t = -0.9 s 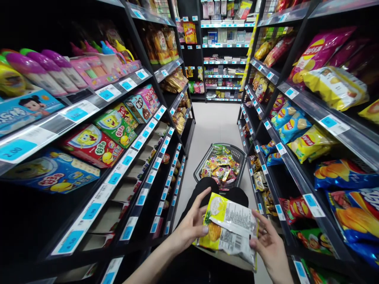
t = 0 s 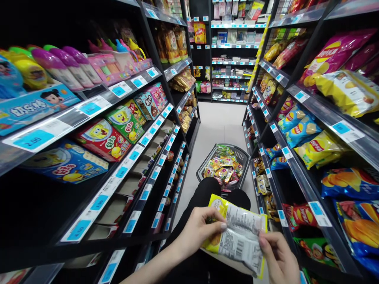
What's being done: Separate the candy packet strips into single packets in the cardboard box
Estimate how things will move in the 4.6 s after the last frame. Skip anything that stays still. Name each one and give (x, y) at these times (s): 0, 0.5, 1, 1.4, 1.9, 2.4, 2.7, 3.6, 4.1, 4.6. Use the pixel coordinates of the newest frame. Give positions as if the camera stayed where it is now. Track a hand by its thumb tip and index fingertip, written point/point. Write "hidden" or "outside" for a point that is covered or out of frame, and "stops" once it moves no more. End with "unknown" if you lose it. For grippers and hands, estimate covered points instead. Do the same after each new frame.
yellow candy packet: (236, 234) (244, 234) (241, 218) (240, 227) (241, 231) (238, 238) (252, 230) (227, 174) stops
shallow cardboard box: (231, 263) (231, 263) (231, 263) (231, 263) (231, 263) (231, 263) (231, 263) (232, 241) (238, 246) (238, 246)
stack of yellow candy packets: hidden hidden (202, 221) (202, 221) (202, 221) (209, 227) (212, 231) (212, 229) (209, 227) (212, 225)
left hand: (227, 225)/(224, 227) (221, 232)/(226, 222) (234, 238)/(231, 207) (232, 240)/(227, 201) (229, 230)/(228, 220) (227, 219)/(218, 212) (216, 215)/(220, 217) (201, 228)/(203, 221) (197, 230)/(201, 226) (198, 228)/(202, 223)

